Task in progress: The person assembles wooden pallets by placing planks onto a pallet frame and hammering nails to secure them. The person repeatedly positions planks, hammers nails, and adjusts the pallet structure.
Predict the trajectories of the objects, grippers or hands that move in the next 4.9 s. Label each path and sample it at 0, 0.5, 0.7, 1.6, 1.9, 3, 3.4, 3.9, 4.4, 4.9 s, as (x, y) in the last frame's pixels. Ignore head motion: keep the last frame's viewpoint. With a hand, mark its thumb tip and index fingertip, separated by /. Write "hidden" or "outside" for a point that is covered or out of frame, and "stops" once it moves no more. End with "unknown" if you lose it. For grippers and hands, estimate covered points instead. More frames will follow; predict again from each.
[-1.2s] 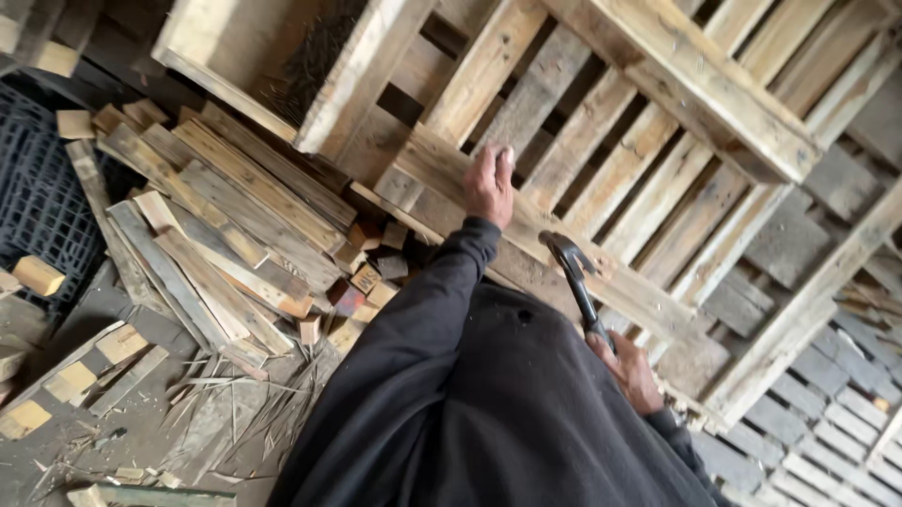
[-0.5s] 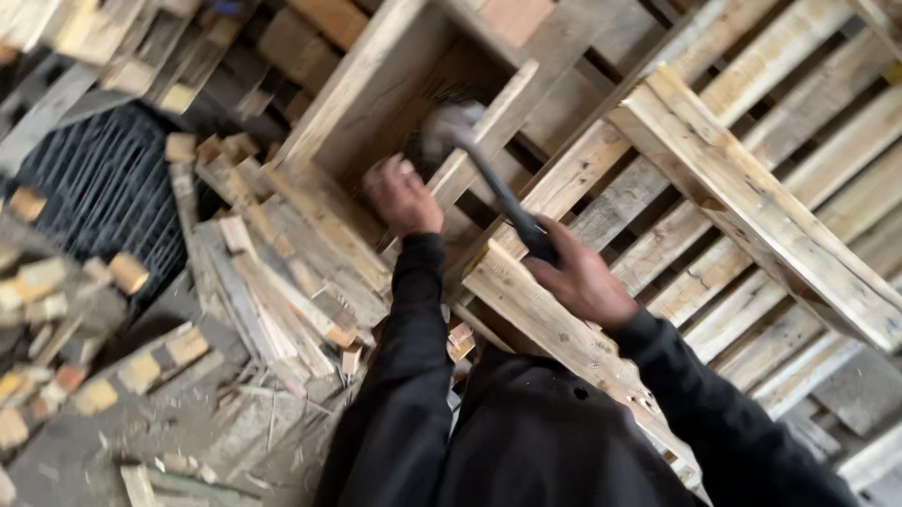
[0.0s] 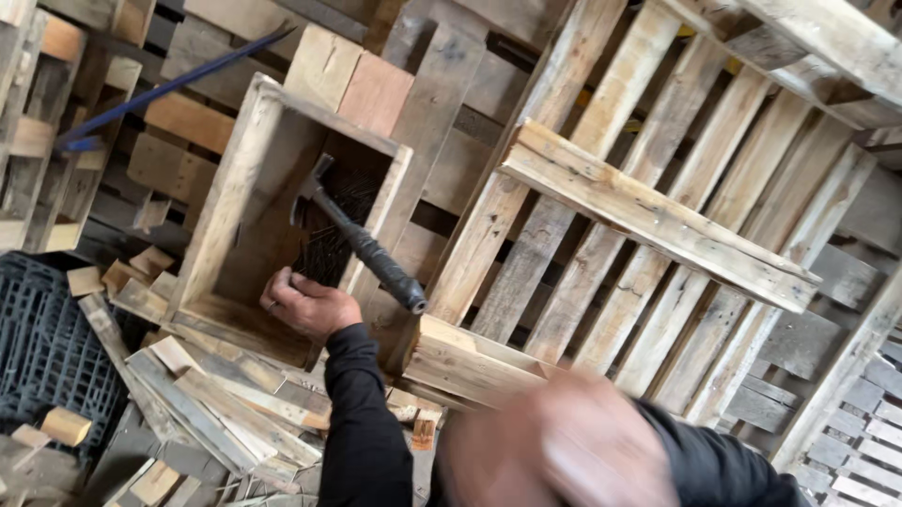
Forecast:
light wooden pallet: (653, 223) (653, 223) (653, 223) (551, 246) (576, 231) (439, 439) (429, 437) outside outside outside
left hand: (292, 272)/(289, 273) (314, 297)/(298, 292) (439, 361)/(421, 352) (562, 350)/(571, 348) (561, 369)/(572, 349) outside outside outside outside outside
right hand: (511, 474)/(475, 443) outside outside (599, 346)/(604, 331) (607, 346)/(609, 339) (490, 441)/(491, 415) (468, 443)/(473, 430) outside outside outside

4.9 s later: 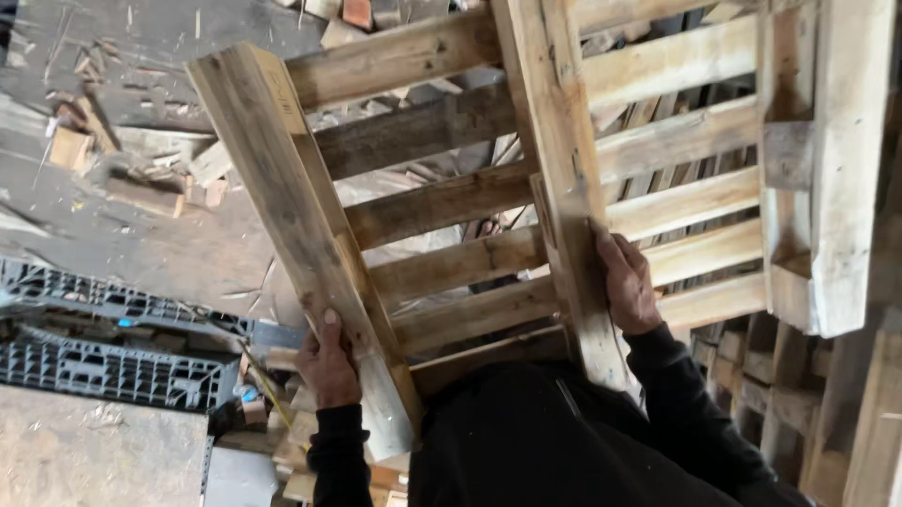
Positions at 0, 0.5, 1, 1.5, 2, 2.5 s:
light wooden pallet: (564, 183) (660, 129) (694, 100) outside hidden hidden
left hand: (327, 310)/(341, 316) (349, 186)/(359, 200) (394, 86)/(395, 93) outside/(476, 10) unknown
right hand: (604, 233)/(584, 229) (679, 198)/(653, 207) (678, 185)/(668, 185) outside/(833, 4) outside (864, 96)/(831, 116)

